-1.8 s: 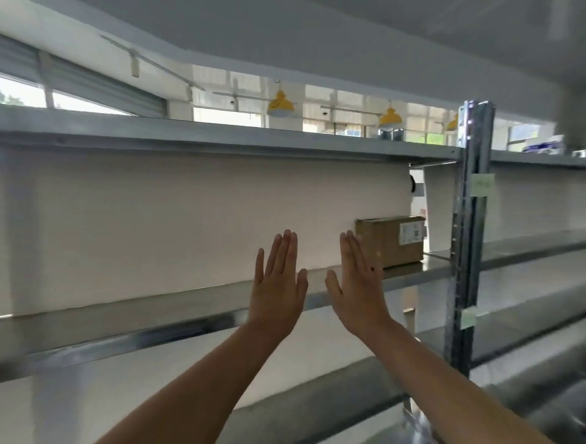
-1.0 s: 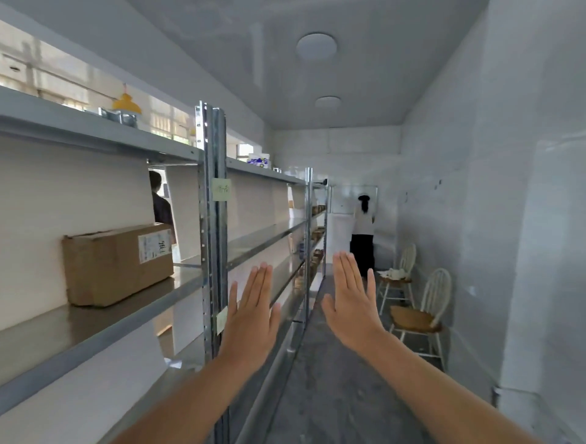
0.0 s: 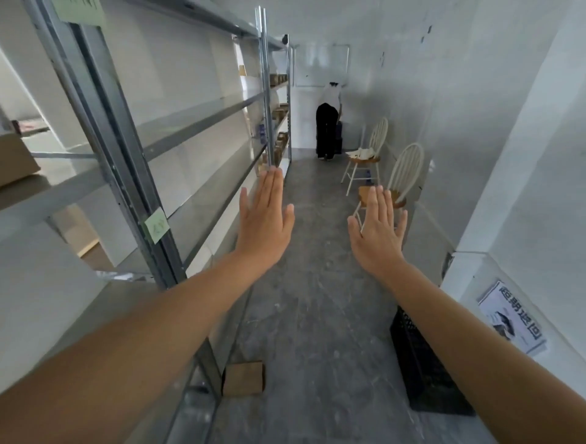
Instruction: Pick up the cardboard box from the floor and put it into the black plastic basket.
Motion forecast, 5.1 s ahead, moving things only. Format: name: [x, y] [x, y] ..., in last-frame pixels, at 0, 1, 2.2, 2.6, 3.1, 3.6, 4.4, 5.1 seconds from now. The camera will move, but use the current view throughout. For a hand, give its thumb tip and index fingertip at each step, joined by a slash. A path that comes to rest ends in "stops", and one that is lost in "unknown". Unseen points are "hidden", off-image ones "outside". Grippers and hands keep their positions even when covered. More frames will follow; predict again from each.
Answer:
flat brown cardboard box labeled 7786: [244, 379] [244, 379] [244, 379] [244, 379] [244, 379] [244, 379] [260, 375] [247, 288]
left hand: [287, 203]/[275, 169] [253, 226]/[241, 207] [223, 272]/[212, 263] [230, 294]/[220, 291] [234, 350]/[230, 351] [228, 382]/[226, 387] [238, 383]/[239, 383] [227, 300]/[229, 304]
right hand: [354, 215]/[376, 188] [290, 222]/[298, 200] [256, 266]/[260, 253] [275, 292]/[276, 280] [275, 343]/[275, 334] [265, 367]/[270, 366] [271, 368]/[274, 369] [264, 275]/[258, 274]

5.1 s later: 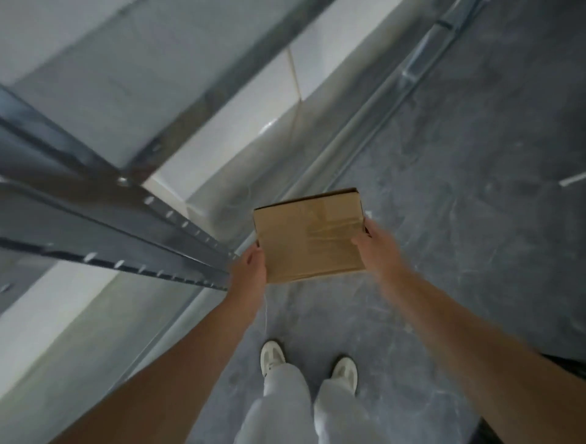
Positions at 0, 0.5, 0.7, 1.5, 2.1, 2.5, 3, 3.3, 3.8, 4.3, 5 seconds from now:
flat brown cardboard box labeled 7786: [310, 236] [153, 377] outside hidden hidden hidden hidden hidden hidden hidden hidden
left hand: [257, 249]/[265, 247] outside/[43, 407] outside unknown
right hand: [358, 234]/[347, 224] [229, 360]/[219, 336] outside unknown

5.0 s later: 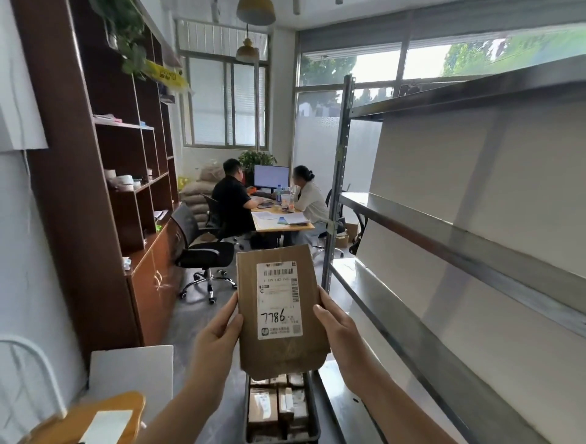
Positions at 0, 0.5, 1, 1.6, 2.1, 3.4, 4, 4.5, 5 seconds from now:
flat brown cardboard box labeled 7786: [281, 309] [310, 271] [317, 268] [272, 251] [269, 261] [282, 254] [268, 251] [259, 246] [271, 277]
left hand: [242, 316]/[241, 294] [277, 277]/[276, 258] [291, 274]/[286, 258] [247, 261]/[244, 249] [247, 270]/[245, 260] [266, 260]/[261, 259] [245, 241]/[243, 242] [236, 242]/[237, 241] [252, 280]/[251, 278]
right hand: [316, 304]/[308, 284] [338, 268]/[329, 252] [342, 269]/[331, 253] [297, 254]/[287, 243] [289, 262]/[281, 253] [296, 248]/[288, 243] [280, 239]/[272, 236] [279, 241]/[287, 241] [288, 275]/[290, 273]

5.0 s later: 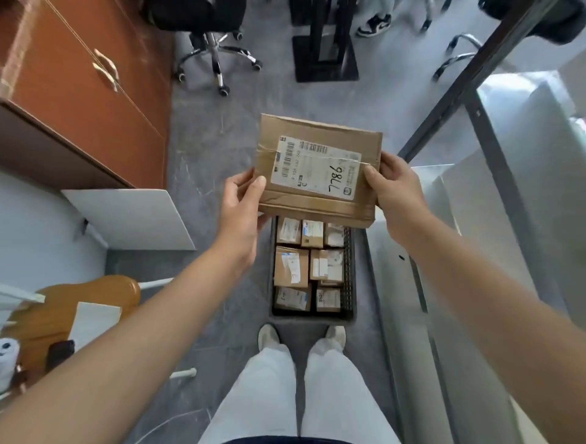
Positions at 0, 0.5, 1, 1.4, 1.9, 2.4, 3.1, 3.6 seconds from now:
flat brown cardboard box labeled 7786: [317, 170] [319, 260] [316, 298] stops
left hand: [263, 180]/[259, 172] [289, 256]/[288, 262] [293, 295]/[291, 300] [293, 297]/[289, 298] [291, 296]/[291, 301] [292, 295]/[291, 297] [296, 288]/[291, 287] [297, 295]/[297, 291]
right hand: [369, 167]/[372, 152] [347, 262]/[352, 239] [334, 288]/[340, 282] [327, 292]/[333, 285] [327, 289]/[333, 282] [328, 289]/[336, 278] [326, 300]/[330, 293] [327, 300]/[332, 287]

